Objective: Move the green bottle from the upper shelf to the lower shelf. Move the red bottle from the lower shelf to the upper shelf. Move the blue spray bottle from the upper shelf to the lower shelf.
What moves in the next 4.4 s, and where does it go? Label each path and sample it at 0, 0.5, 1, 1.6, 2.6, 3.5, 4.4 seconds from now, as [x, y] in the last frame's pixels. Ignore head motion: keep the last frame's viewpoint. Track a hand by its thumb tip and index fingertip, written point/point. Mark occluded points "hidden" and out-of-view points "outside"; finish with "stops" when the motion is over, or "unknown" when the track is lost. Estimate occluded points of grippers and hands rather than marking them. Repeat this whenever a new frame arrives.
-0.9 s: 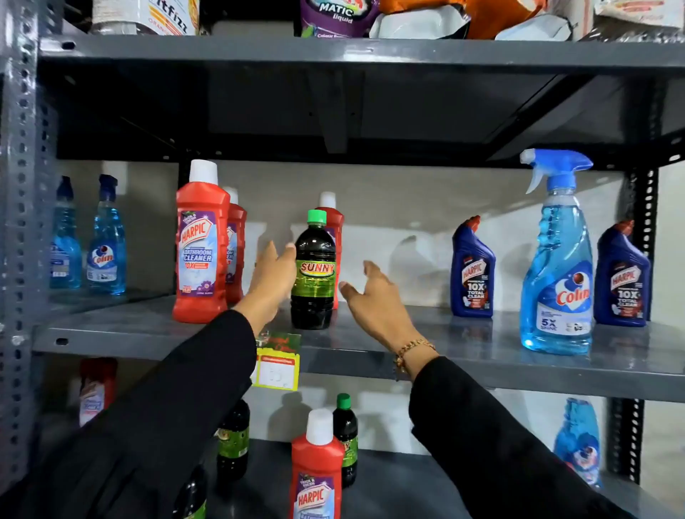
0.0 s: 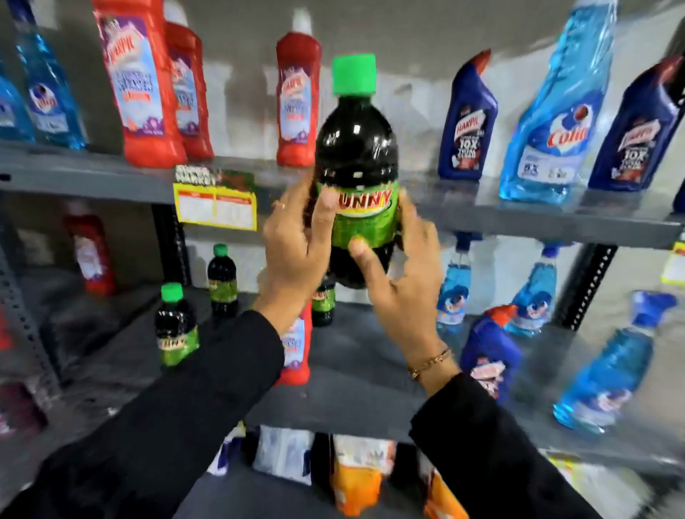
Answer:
dark Sunny bottle with green cap and label: [356, 182] [365, 341] [354, 330] [354, 330] [354, 330] [361, 344] [318, 339]
red Harpic bottle with white cap: [296, 342] [296, 342] [296, 342] [283, 330] [282, 81] [287, 140] [287, 140]
left hand: [324, 186]/[318, 164] [351, 342]/[348, 323] [321, 339]/[314, 321] [271, 329]/[267, 310] [262, 66]/[262, 31] [353, 343]/[347, 321] [327, 307]/[330, 300]
right hand: [357, 238]/[398, 192] [364, 369]/[375, 340] [342, 382]/[359, 371] [291, 372]/[307, 337] [278, 109]/[287, 99] [345, 376]/[373, 340] [359, 315]/[370, 296]

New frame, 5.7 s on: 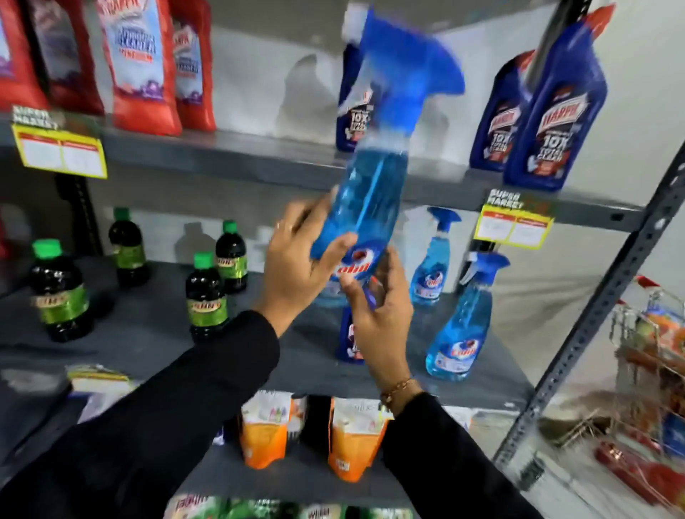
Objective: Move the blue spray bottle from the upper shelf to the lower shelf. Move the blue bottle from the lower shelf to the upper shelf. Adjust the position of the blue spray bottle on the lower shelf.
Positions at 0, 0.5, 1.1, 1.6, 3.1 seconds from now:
blue Colin spray bottle: [371, 182] [296, 300] [294, 292] stops
dark blue Harpic bottle with red cap: [351, 330] [351, 330] [351, 330] [367, 305] [388, 92]
left hand: [347, 223]/[330, 199] [287, 315]/[281, 296] [334, 320]/[328, 300] [356, 302]/[346, 284] [293, 255]/[282, 248]
right hand: [344, 275]/[379, 239] [301, 335]/[313, 324] [351, 343]/[386, 324] [361, 335]/[377, 309] [313, 297]/[328, 276]

